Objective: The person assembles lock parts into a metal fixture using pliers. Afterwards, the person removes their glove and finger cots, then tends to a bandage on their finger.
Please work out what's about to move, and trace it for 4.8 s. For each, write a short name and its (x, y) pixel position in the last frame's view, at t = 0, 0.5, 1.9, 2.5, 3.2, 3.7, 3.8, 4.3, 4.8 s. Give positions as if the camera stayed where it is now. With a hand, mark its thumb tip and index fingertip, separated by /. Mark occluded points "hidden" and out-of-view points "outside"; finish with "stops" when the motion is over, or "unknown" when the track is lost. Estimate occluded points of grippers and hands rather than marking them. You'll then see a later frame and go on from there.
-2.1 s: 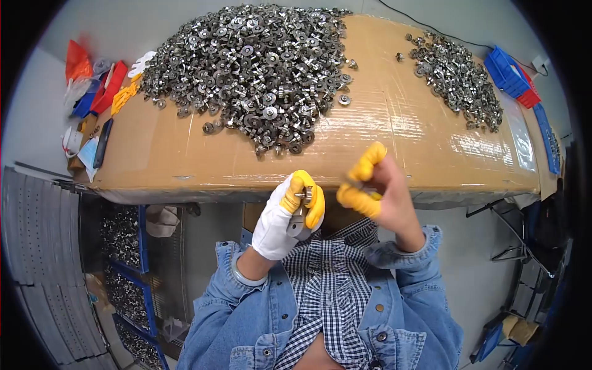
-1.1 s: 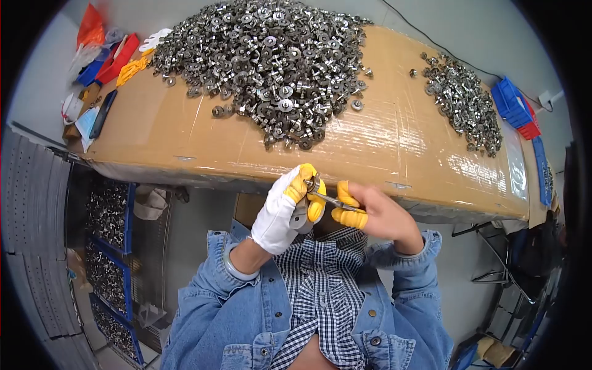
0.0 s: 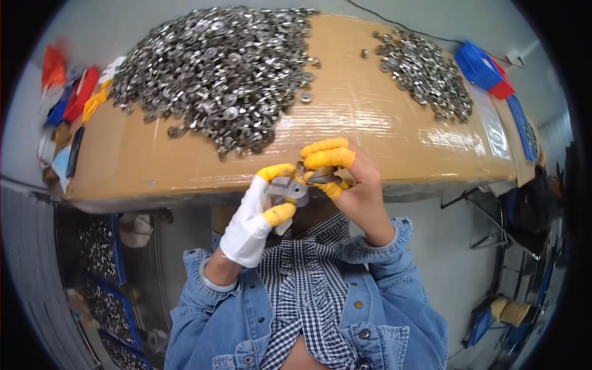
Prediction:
needle-nose pliers: (331, 179) (345, 183) (321, 184) (325, 189) (298, 252) (302, 246) (358, 226) (333, 152) (322, 200)
metal fixture block: (288, 191) (277, 188) (279, 201) (281, 204) (274, 219) (275, 216) (282, 198) (282, 190) (278, 188)
small round metal lock part: (301, 169) (289, 181) (295, 198) (297, 200) (290, 216) (291, 213) (299, 196) (292, 181) (292, 182)
left hand: (292, 202)/(289, 168) (282, 207)/(269, 163) (289, 222)/(274, 185) (290, 225)/(275, 186) (276, 231)/(270, 206) (276, 233)/(271, 195) (287, 223)/(273, 181) (292, 209)/(266, 171) (286, 209)/(266, 169)
right hand: (314, 178)/(312, 160) (314, 194)/(314, 155) (298, 195)/(303, 182) (299, 199)/(306, 187) (315, 234)/(301, 215) (307, 233)/(305, 207) (340, 236)/(376, 180) (314, 167)/(323, 128) (306, 209)/(303, 160)

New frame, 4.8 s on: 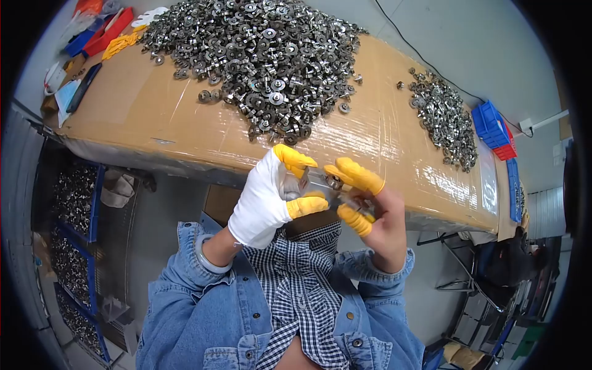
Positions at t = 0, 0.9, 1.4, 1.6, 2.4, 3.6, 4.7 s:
needle-nose pliers: (356, 205) (367, 188) (364, 192) (337, 239) (333, 252) (328, 246) (340, 180)
metal fixture block: (318, 184) (320, 196) (318, 197) (309, 208) (317, 214) (315, 207) (293, 171)
small round metal lock part: (334, 181) (334, 196) (333, 197) (327, 209) (334, 216) (330, 213) (305, 169)
left hand: (323, 206)/(309, 163) (325, 223)/(315, 179) (321, 221)/(315, 181) (310, 225)/(313, 194) (314, 233)/(317, 201) (311, 222)/(316, 194) (319, 185)/(311, 156)
right hand: (339, 210)/(348, 164) (337, 195)/(342, 185) (335, 197)/(344, 188) (334, 224)/(343, 205) (340, 236)/(343, 219) (340, 240)/(340, 215) (348, 192)/(365, 179)

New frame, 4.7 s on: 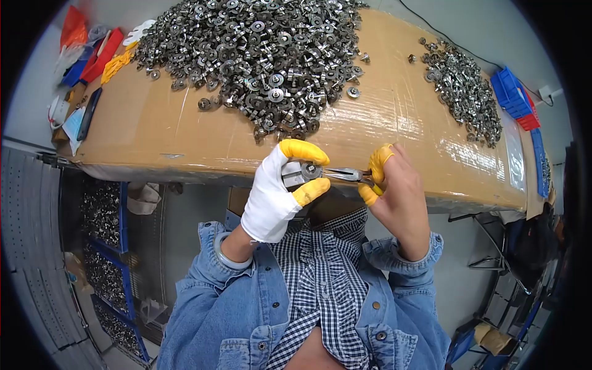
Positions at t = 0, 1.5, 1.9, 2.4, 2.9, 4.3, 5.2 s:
needle-nose pliers: (353, 175) (394, 209) (378, 179) (375, 184) (371, 186) (357, 172) (373, 210)
metal fixture block: (300, 174) (330, 191) (330, 195) (328, 196) (329, 196) (307, 182) (324, 189)
small round metal lock part: (313, 170) (346, 188) (347, 194) (346, 195) (346, 199) (319, 175) (340, 184)
left hand: (328, 186)/(318, 155) (334, 216)/(328, 168) (337, 220)/(331, 173) (335, 221)/(328, 176) (336, 222)/(329, 176) (310, 194)/(309, 161) (333, 213)/(318, 167)
right hand: (364, 187)/(380, 173) (366, 202)/(374, 174) (346, 190)/(354, 178) (345, 190)/(356, 179) (344, 194)/(356, 184) (370, 181)/(379, 165) (356, 208)/(364, 170)

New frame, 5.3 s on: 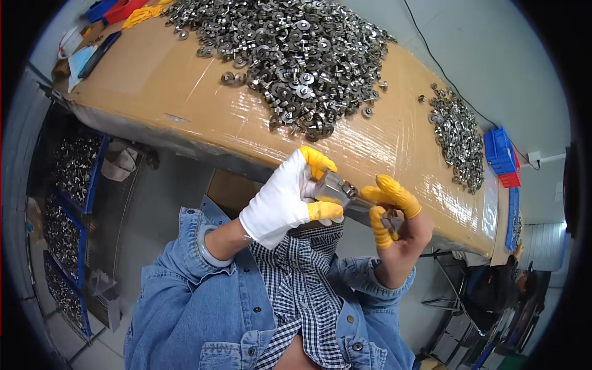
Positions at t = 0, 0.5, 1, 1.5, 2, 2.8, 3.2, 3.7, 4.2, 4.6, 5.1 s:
needle-nose pliers: (392, 221) (374, 190) (371, 192) (370, 196) (352, 222) (342, 250) (404, 189) (374, 180) (392, 145) (371, 112) (366, 155)
metal fixture block: (333, 189) (332, 196) (334, 198) (336, 201) (329, 205) (334, 214) (348, 186) (340, 183) (347, 170) (346, 170) (350, 174)
small round metal lock part: (350, 190) (348, 197) (348, 202) (349, 204) (346, 207) (351, 216) (361, 181) (355, 178) hidden hidden hidden
left hand: (339, 214)/(331, 169) (337, 221)/(331, 176) (340, 227)/(334, 177) (341, 231)/(334, 180) (331, 226)/(330, 188) (334, 229)/(338, 200) (358, 209)/(343, 164) (353, 208)/(338, 165) (348, 188)/(354, 157) (344, 187)/(352, 157) (347, 189)/(357, 157)
right hand: (364, 210)/(383, 180) (347, 195)/(356, 185) (349, 200)/(360, 188) (351, 204)/(359, 188) (351, 218)/(364, 201) (357, 237)/(365, 225) (384, 192)/(404, 175) (360, 189)/(365, 174) (390, 152)/(400, 131) (375, 128)/(385, 116) (367, 166)/(373, 154)

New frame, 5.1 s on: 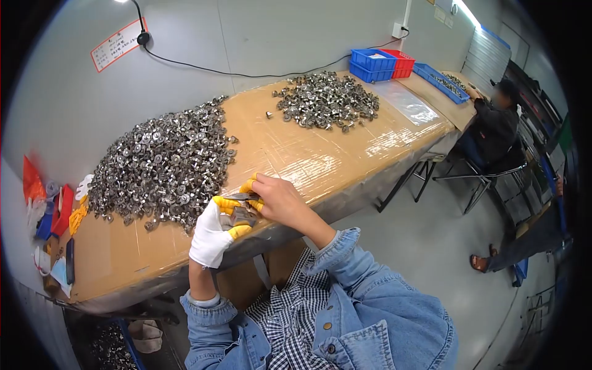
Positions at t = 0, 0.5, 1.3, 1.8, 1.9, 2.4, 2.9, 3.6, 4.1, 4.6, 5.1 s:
needle-nose pliers: (246, 196) (247, 204) (266, 220) (263, 252) (273, 242) (262, 232) (257, 254) (259, 234) (254, 240) (265, 242) (262, 247)
metal fixture block: (242, 217) (241, 219) (244, 247) (232, 242) (233, 242) (234, 246) (237, 253) (222, 252) (215, 257) (224, 254) (224, 255)
small round metal lock part: hidden hidden (259, 239) (247, 234) (248, 234) (251, 237) (250, 247) (231, 247) (225, 251) (239, 248) (240, 246)
left hand: (249, 227)/(237, 204) (248, 228)/(236, 206) (250, 258)/(234, 238) (242, 254)/(220, 232) (244, 255)/(221, 234) (245, 256)/(226, 237) (244, 263)/(226, 245) (241, 252)/(225, 236) (237, 254)/(225, 247) (231, 267)/(218, 236) (234, 266)/(219, 242)
right hand: (255, 201)/(249, 191) (256, 209)/(252, 199) (254, 239)/(250, 228) (253, 259)/(240, 216) (260, 254)/(246, 218) (256, 243)/(242, 225) (258, 255)/(250, 227) (269, 239)/(271, 223) (266, 242)/(262, 226) (257, 254)/(232, 228) (256, 255)/(237, 233)

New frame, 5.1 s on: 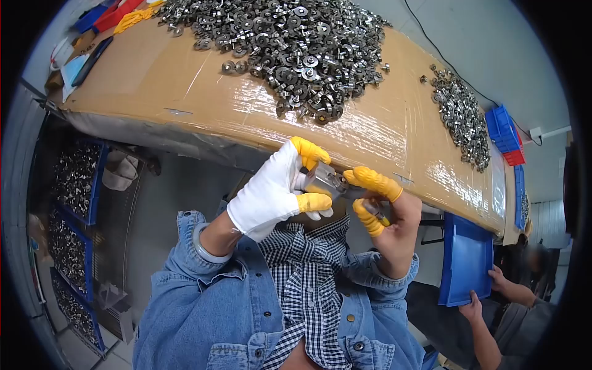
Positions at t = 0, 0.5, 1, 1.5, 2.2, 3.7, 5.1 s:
needle-nose pliers: (375, 210) (371, 183) (354, 177) (343, 172) (372, 205) (351, 183) (364, 178)
metal fixture block: (323, 180) (321, 186) (304, 169) (303, 168) (320, 175) (310, 181) (320, 182)
small round metal lock part: (339, 181) (338, 188) (316, 167) (317, 164) (336, 174) (322, 190) (336, 184)
left hand: (328, 205)/(325, 160) (328, 211)/(322, 165) (308, 187)/(320, 155) (309, 182)/(305, 147) (327, 200)/(317, 155) (313, 204)/(317, 165) (325, 208)/(318, 163)
right hand: (354, 208)/(362, 172) (343, 185)/(348, 174) (355, 194)/(374, 178) (355, 182)/(367, 171) (352, 201)/(364, 160) (371, 178)/(378, 171) (337, 186)/(343, 168)

